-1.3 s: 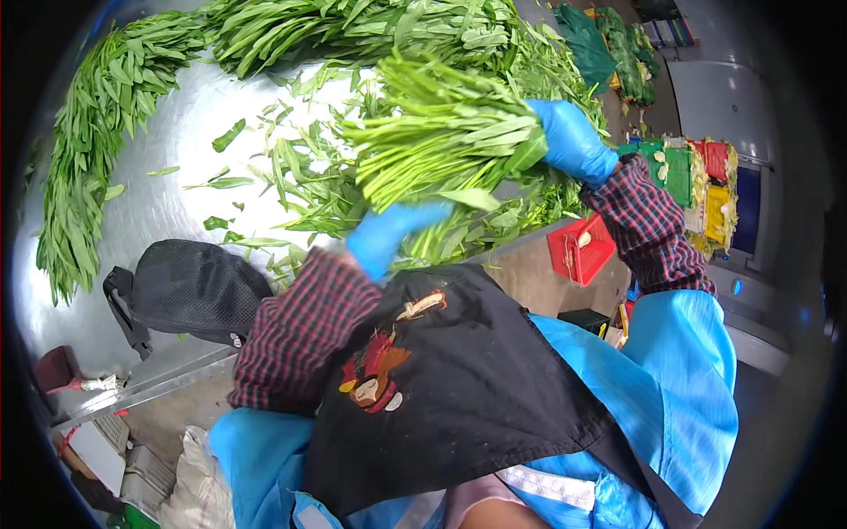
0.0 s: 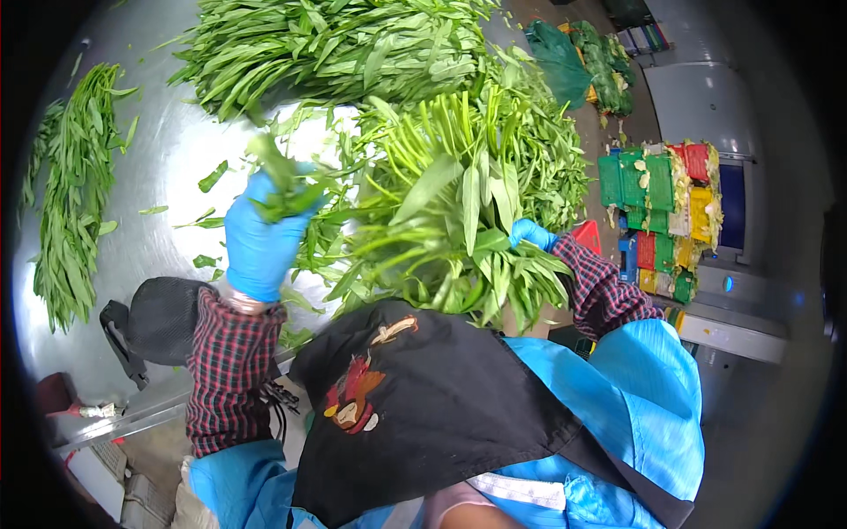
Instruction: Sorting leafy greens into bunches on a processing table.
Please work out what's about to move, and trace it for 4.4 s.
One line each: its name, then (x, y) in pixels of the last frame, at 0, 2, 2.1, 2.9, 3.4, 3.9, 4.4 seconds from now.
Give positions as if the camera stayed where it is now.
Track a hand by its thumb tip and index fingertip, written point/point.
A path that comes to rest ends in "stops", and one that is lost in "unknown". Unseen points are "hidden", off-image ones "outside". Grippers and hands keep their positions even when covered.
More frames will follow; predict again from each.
bunch of water spinach: (457, 212) (478, 275) (477, 274) (481, 277) (479, 285) (440, 286) (441, 300)
left hand: (312, 196)/(303, 170) (385, 289)/(390, 264) (385, 286)/(389, 263) (355, 281)/(368, 270) (349, 262)/(356, 231) (345, 207)/(376, 163) (333, 126)/(327, 87)
right hand: (501, 242)/(498, 243) (501, 306)/(501, 308) (501, 306)/(500, 308) (506, 313)/(501, 318) (503, 312)/(496, 319) (502, 313)/(492, 321) (495, 336)/(479, 344)

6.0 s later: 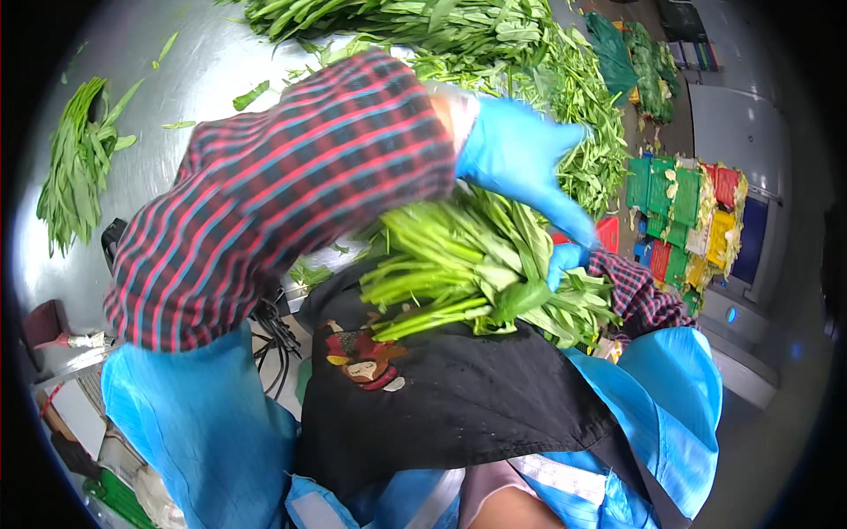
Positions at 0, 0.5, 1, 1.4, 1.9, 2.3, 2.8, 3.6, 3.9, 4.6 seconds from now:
bunch of water spinach: (476, 264) (472, 140) (471, 123) (529, 131) (629, 259) (591, 261) (530, 206) (166, 256) (44, 262) (79, 190)
left hand: (573, 244)/(579, 154) (428, 268)/(437, 234) (436, 248)/(443, 211) (464, 250)/(465, 238) (477, 183)/(479, 163) (472, 166)/(472, 146) (408, 174)/(410, 156) (357, 207)/(443, 179) (257, 183)/(301, 137) unknown
right hand: (546, 299)/(513, 288) (534, 108)/(516, 44) (427, 220)/(416, 229) (442, 233)/(407, 206) (524, 283)/(513, 224) (509, 235)/(498, 191) (459, 196)/(444, 172) (386, 238)/(364, 239) (286, 232)/(266, 219) (282, 194)/(274, 182)

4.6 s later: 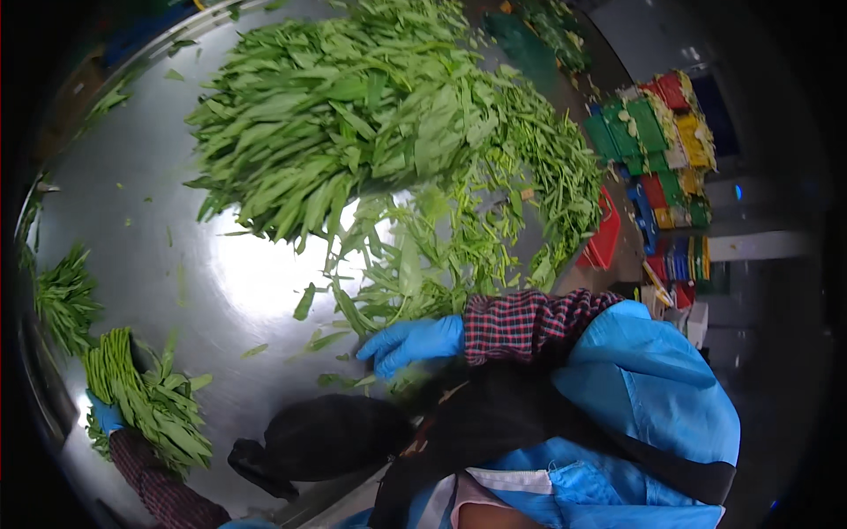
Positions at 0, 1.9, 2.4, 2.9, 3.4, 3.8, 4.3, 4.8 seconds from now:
bunch of water spinach: hidden (486, 114) (486, 114) (486, 114) (480, 124) (496, 137) (488, 145) (452, 186)
single water spinach stalk: hidden hidden (464, 173) (421, 205) hidden hidden hidden hidden
left hand: (105, 398)/(81, 382) (491, 272)/(488, 238) (495, 154)/(473, 140) (472, 197)/(467, 189) (493, 168)/(483, 156) (496, 165)/(488, 153) (478, 185)/(474, 174) (444, 240)/(463, 228)
right hand: (382, 370)/(363, 358) (473, 64)/(470, 57) (516, 189)/(509, 167) (480, 142)/(492, 84) (506, 138)/(502, 102) (514, 149)/(512, 111) (501, 151)/(488, 126) (496, 94)/(501, 71)

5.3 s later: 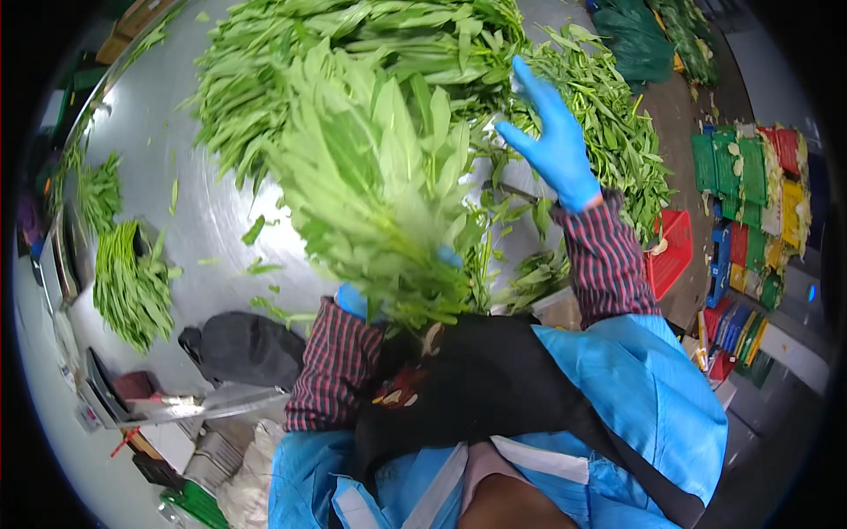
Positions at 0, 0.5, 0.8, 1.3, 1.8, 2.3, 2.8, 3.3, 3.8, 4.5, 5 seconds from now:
bunch of water spinach: (384, 198) (391, 228) (396, 277) (388, 292) (524, 224) (566, 232) (502, 258) (448, 310) (447, 346) (410, 327) (406, 316)
curved knife with wooden handle: (530, 197) (530, 197) (530, 197) (530, 197) (530, 197) (530, 197) (530, 197) (530, 197) (530, 197) (526, 188) (468, 269)
left hand: (412, 252)/(425, 219) (407, 267)/(410, 243) (424, 305)/(434, 287) (455, 330)/(469, 317) (379, 272)/(371, 233) (442, 230)/(455, 223) (436, 301)/(463, 288) (422, 346)/(437, 331) (426, 355)/(494, 332) (416, 299)/(421, 254) (413, 279)/(416, 246)
right hand: (500, 136)/(503, 74) (428, 282)/(432, 228) (436, 306)/(432, 279) (460, 306)/(436, 288) (604, 271)/(551, 203) (612, 278)/(555, 210) (532, 291)/(490, 254) (475, 335)/(445, 303) (453, 367)/(420, 364) (537, 199)/(537, 189) (476, 276)/(463, 252)

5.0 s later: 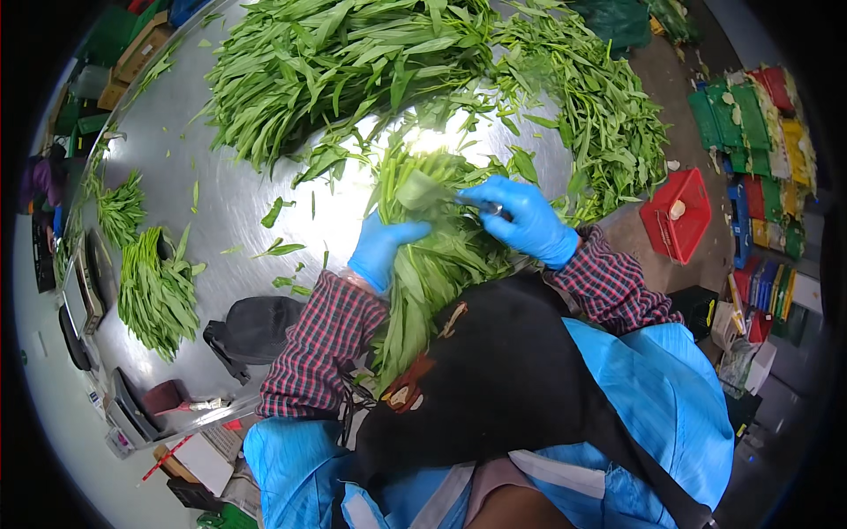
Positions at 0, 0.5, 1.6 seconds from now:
bunch of water spinach: (421, 251) (429, 262) (427, 210)
curved knife with wooden handle: (476, 205) (479, 210) (517, 163)
left hand: (426, 227)/(426, 199) (446, 248)/(450, 220) (429, 212)/(437, 183)
right hand: (486, 214)/(469, 191) (478, 215)/(478, 205) (435, 266)/(441, 172)

